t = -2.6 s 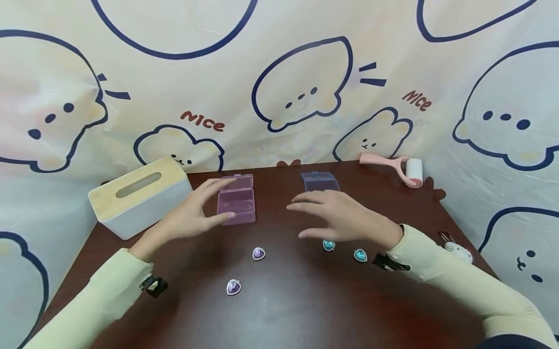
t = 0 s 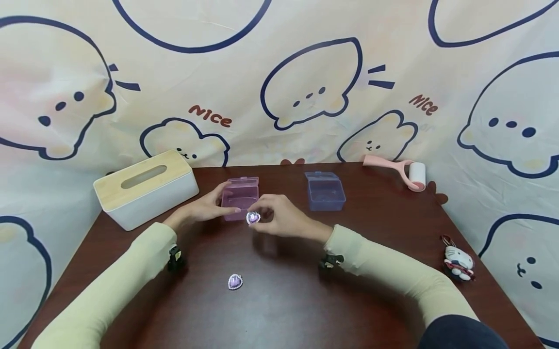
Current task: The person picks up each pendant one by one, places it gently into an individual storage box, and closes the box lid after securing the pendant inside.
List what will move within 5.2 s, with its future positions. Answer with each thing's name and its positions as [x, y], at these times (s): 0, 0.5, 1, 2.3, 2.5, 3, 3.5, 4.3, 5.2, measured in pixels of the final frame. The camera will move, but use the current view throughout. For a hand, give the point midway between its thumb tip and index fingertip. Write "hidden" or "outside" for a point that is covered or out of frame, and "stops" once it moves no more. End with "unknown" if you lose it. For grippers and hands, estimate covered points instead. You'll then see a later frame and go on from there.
purple heart pendant: [252, 218] [250, 201] [244, 193] [233, 199] [232, 199] [232, 204] stops
purple heart pendant: [235, 282] [235, 282] [235, 282] [235, 282] [235, 282] [235, 282] [235, 282] [235, 282] [237, 264]
right hand: [244, 220] [242, 205] [236, 198] [223, 200] [223, 202] [224, 203] [232, 207] [230, 281] [229, 267]

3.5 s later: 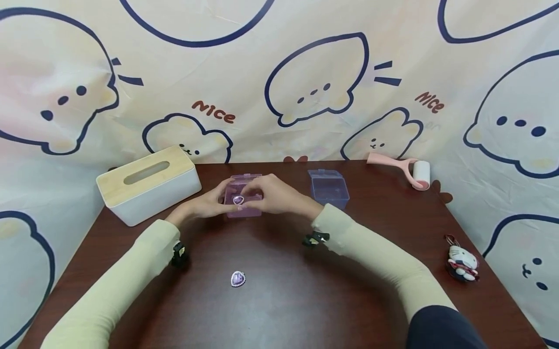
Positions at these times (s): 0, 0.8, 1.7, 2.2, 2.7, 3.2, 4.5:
purple heart pendant: [238, 279] [238, 279] [239, 262] [251, 228] [257, 197] [257, 191] [253, 190]
right hand: [235, 204] [232, 278] [232, 264] [243, 230] [250, 200] [250, 193] [246, 192]

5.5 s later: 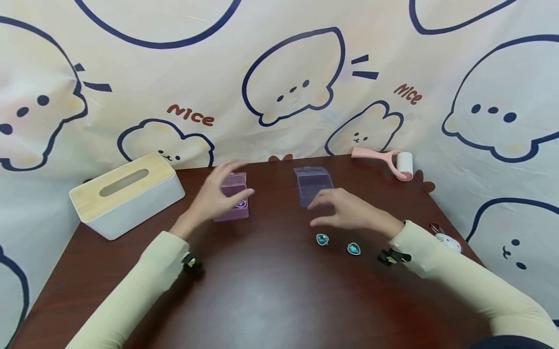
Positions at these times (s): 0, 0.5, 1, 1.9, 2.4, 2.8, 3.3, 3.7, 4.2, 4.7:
teal heart pendant: [322, 238] [322, 238] [325, 240] [322, 207] [315, 192] [316, 184] [312, 180] [314, 178] [307, 182] [306, 183]
left hand: [246, 177] [301, 177] [303, 182] [302, 187] stops
right hand: [304, 217] [313, 242] [313, 244] [311, 211] [306, 195] [306, 187] [304, 183] [304, 180] [299, 184] [298, 184]

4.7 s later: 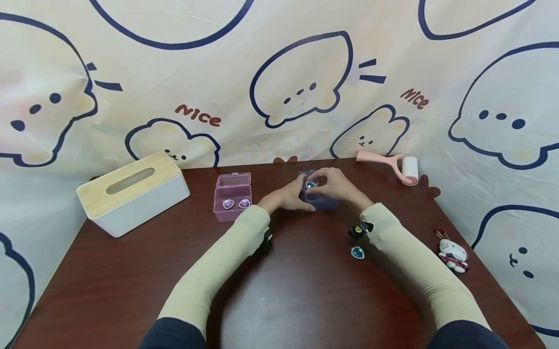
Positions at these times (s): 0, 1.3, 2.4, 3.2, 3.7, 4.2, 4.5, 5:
teal heart pendant: [311, 185] [310, 198] stops
teal heart pendant: [357, 253] [357, 253] [352, 243] [348, 245] [345, 242] [343, 232] [339, 221] [334, 202]
right hand: [303, 186] [342, 237] [340, 244] [339, 247] [337, 243] [334, 233] [331, 222] [326, 204]

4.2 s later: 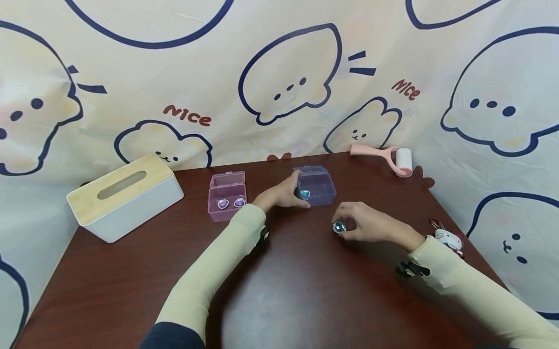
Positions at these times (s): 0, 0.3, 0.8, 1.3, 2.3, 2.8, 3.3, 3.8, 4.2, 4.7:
teal heart pendant: [339, 227] [335, 216] [329, 198] [326, 188] [322, 188] [321, 194] stops
right hand: [330, 229] [326, 218] [321, 200] [319, 190] [316, 186] [320, 174] [320, 167] [319, 164] [319, 158] [318, 145]

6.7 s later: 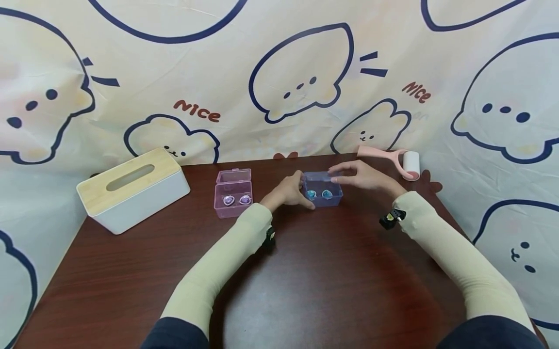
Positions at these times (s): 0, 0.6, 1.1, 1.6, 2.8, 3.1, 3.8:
left hand: [304, 192] [307, 189] [308, 182] [306, 178] [208, 196] [216, 194] [214, 195]
right hand: [326, 175] [325, 189] [326, 190] [326, 191] [245, 174] [242, 177] [241, 172]

